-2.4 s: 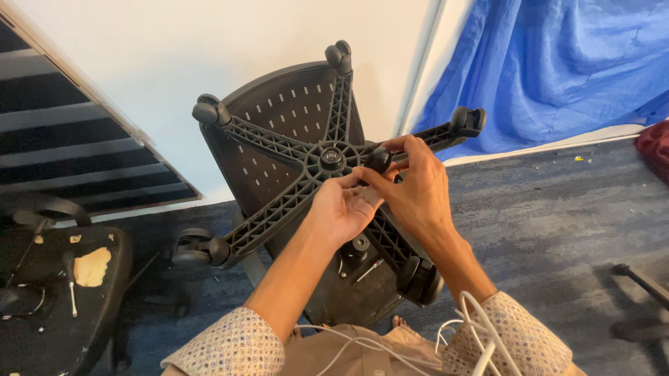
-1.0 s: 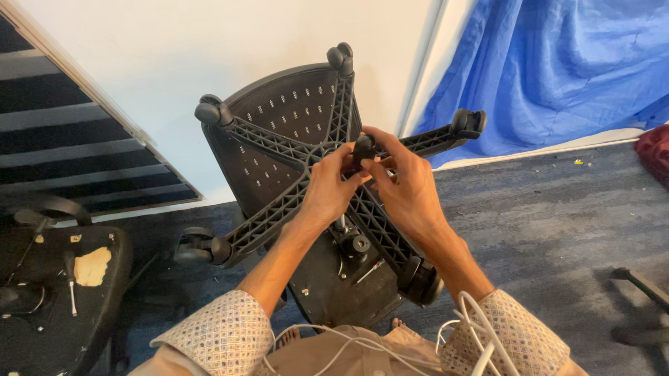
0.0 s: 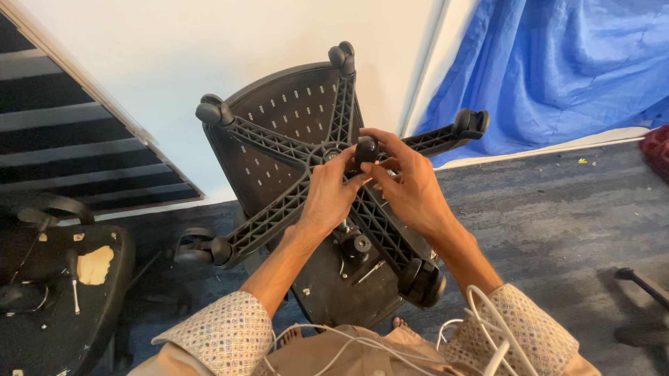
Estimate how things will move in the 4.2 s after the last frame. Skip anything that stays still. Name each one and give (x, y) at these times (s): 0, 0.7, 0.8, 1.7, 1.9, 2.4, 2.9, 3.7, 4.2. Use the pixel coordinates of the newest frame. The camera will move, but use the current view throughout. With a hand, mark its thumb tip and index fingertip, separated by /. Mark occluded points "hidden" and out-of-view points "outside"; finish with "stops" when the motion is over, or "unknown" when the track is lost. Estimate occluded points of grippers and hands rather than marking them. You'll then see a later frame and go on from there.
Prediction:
right hand: (366, 168)/(364, 134) (356, 166)/(382, 141) (354, 166)/(381, 140) (354, 165)/(378, 144) (362, 162)/(368, 131) (366, 161)/(370, 132) (364, 163)/(368, 130) (358, 163)/(387, 140) (359, 160)/(389, 139)

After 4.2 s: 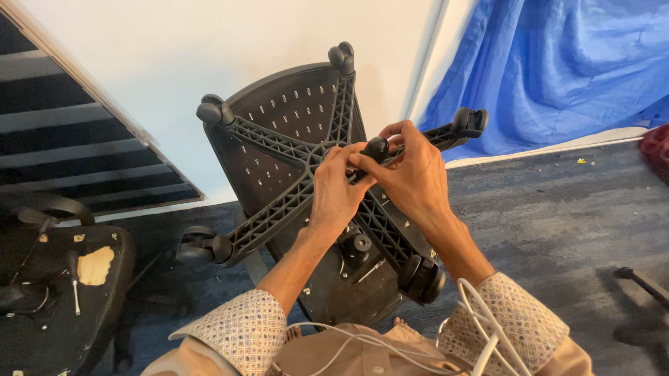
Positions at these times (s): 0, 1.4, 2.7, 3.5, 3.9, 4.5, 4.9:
black-handled screwdriver: (374, 153) (367, 149) (363, 145) (372, 142) (371, 143) (380, 120) (379, 142)
left hand: (376, 177)/(365, 144) (375, 177)/(362, 152) (370, 169)/(366, 153) (369, 166)/(360, 149) (369, 171)/(360, 151) (378, 155)/(376, 136) (377, 167)/(371, 154)
right hand: (357, 160)/(386, 138) (353, 162)/(374, 137) (357, 158)/(356, 124) (355, 153)/(369, 132) (354, 154)/(376, 131) (376, 135)/(388, 99) (363, 154)/(391, 128)

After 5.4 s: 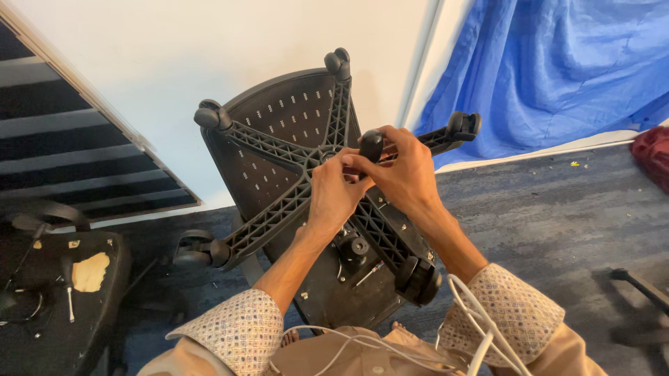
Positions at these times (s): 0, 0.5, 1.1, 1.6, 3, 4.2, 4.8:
right hand: (353, 161)/(372, 144) (354, 158)/(367, 141) (358, 157)/(365, 129) (360, 156)/(367, 129) (361, 160)/(375, 140) (360, 156)/(362, 125) (369, 157)/(374, 125)

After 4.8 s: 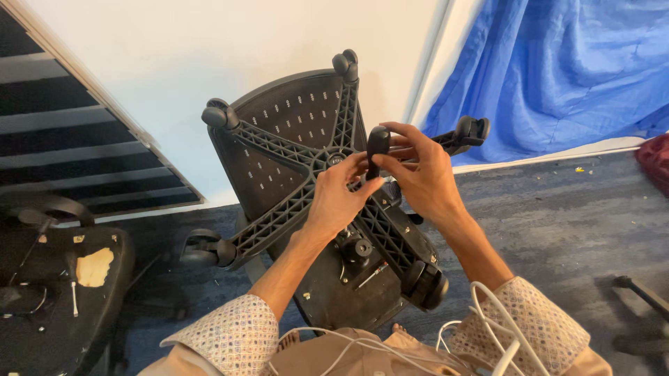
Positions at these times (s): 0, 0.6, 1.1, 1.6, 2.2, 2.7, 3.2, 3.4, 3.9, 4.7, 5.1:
left hand: (382, 181)/(372, 155) (387, 181)/(374, 162) (385, 178)/(377, 163) (381, 176)/(373, 161) (376, 172)/(370, 161) (380, 174)/(374, 159) (381, 171)/(376, 158) (383, 173)/(372, 149) (383, 172)/(375, 156) (380, 166)/(374, 152) (384, 172)/(373, 159)
right hand: (377, 158)/(382, 126) (365, 165)/(382, 143) (366, 158)/(379, 141) (362, 160)/(380, 139) (360, 158)/(378, 136) (364, 156)/(376, 140) (366, 154)/(385, 136) (369, 154)/(374, 125) (370, 154)/(373, 125) (369, 145)/(381, 126) (369, 155)/(382, 135)

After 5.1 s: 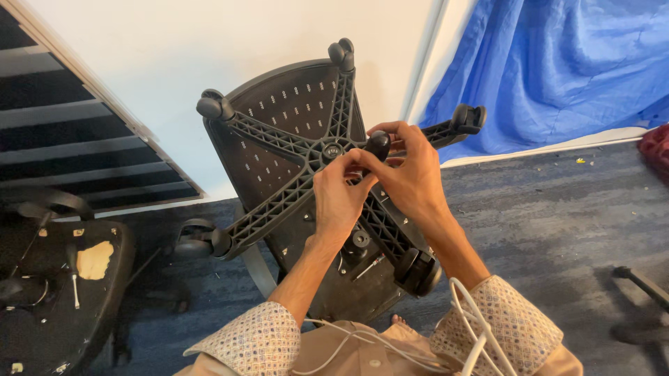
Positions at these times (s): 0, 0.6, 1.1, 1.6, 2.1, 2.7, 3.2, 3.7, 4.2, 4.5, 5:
black-handled screwdriver: (377, 147) (371, 136) (373, 140) (375, 139) (373, 136) (376, 142) (385, 124) (373, 140) stops
left hand: (378, 171)/(368, 158) (372, 166)/(364, 150) (373, 170)/(367, 159) (379, 172)/(371, 152) (375, 166)/(370, 150) (378, 168)/(369, 141) (384, 162)/(380, 151) (380, 174)/(377, 159) (381, 174)/(368, 145) (375, 171)/(371, 157) (374, 171)/(369, 154)
right hand: (363, 155)/(376, 134) (366, 145)/(375, 122) (359, 155)/(379, 121) (365, 147)/(374, 117) (365, 145)/(370, 120) (366, 155)/(369, 124) (364, 136)/(380, 110) (365, 152)/(366, 118) (366, 152)/(370, 116) (362, 150)/(366, 128) (359, 150)/(363, 125)

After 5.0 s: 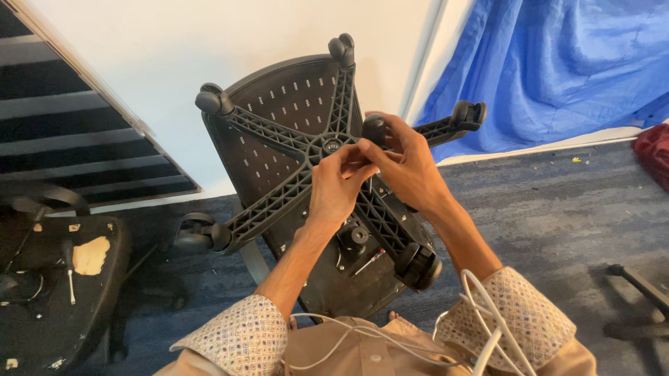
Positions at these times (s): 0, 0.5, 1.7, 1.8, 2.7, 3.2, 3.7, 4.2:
right hand: (362, 142)/(365, 118) (365, 143)/(366, 110) (364, 143)/(383, 120) (361, 144)/(378, 121) (359, 146)/(378, 127) (358, 145)/(380, 120) (358, 148)/(376, 125) (355, 146)/(372, 125)

